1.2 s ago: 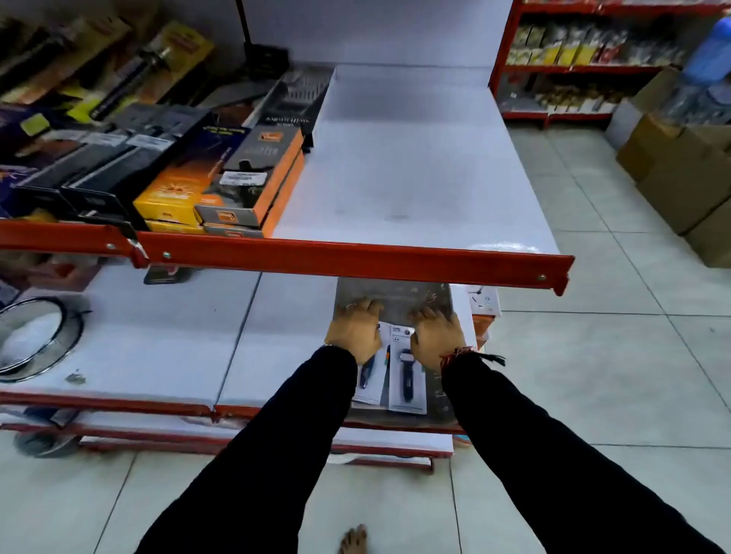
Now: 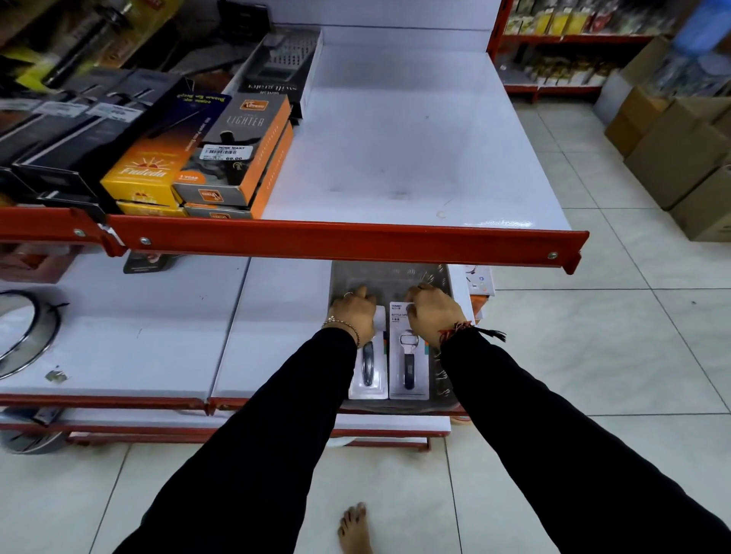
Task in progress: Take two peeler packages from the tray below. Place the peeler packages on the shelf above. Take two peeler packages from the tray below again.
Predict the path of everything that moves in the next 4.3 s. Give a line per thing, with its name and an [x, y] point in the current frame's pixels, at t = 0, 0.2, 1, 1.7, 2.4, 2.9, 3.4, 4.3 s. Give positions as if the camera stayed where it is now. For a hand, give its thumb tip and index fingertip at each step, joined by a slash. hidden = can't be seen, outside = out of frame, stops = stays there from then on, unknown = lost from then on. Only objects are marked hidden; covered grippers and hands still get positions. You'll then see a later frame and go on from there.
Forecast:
dark-handled peeler package: [369, 355] [370, 356] [320, 390] [304, 137] [322, 177] stops
dark-handled peeler package: [409, 352] [410, 353] [461, 318] [386, 153] [381, 180] stops
left hand: [365, 323]/[366, 305] [368, 309]/[373, 299] [307, 218]/[331, 180] [301, 79]/[327, 75] [332, 128]/[338, 115] [374, 229]/[366, 221] [369, 321]/[370, 309] [366, 314]/[370, 301]
right hand: [412, 307]/[406, 301] [416, 310]/[407, 301] [494, 194]/[457, 150] [399, 95]/[384, 91] [382, 130]/[383, 116] [412, 246]/[410, 224] [409, 328]/[406, 313] [409, 309]/[406, 298]

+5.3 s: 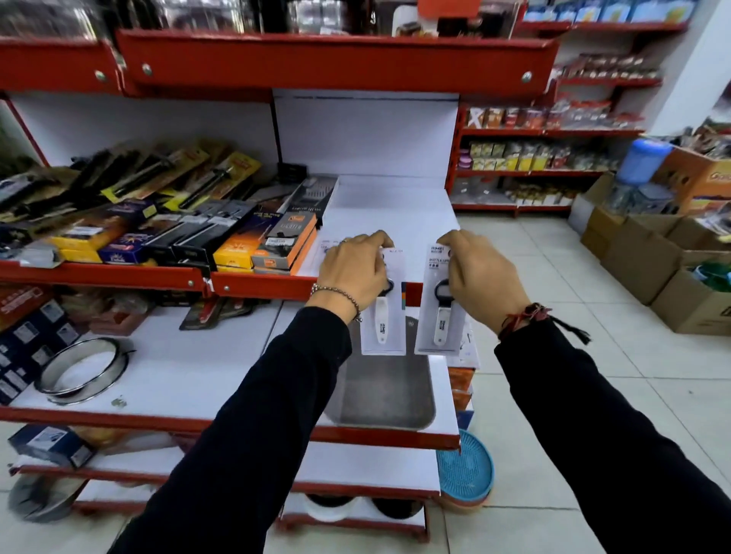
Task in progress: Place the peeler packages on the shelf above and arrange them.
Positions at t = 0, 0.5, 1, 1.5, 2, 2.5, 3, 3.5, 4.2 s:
white-handled peeler package: [383, 304] [411, 234] [410, 259] [404, 255] stops
white-handled peeler package: [441, 302] [457, 238] [445, 261] [439, 259] stops
left hand: [375, 249]/[388, 240] [403, 200]/[416, 192] [409, 233]/[410, 233] [397, 234]/[395, 230] [334, 260]/[343, 252] [331, 263]/[341, 258] [358, 251]/[359, 234] [415, 270]/[417, 259] [402, 269]/[412, 259]
right hand: [461, 254]/[444, 239] [468, 207]/[455, 197] [447, 238]/[437, 230] [436, 232]/[434, 218] [379, 263]/[370, 247] [371, 273]/[356, 257] [400, 259]/[393, 240] [455, 282]/[443, 256] [449, 280]/[435, 255]

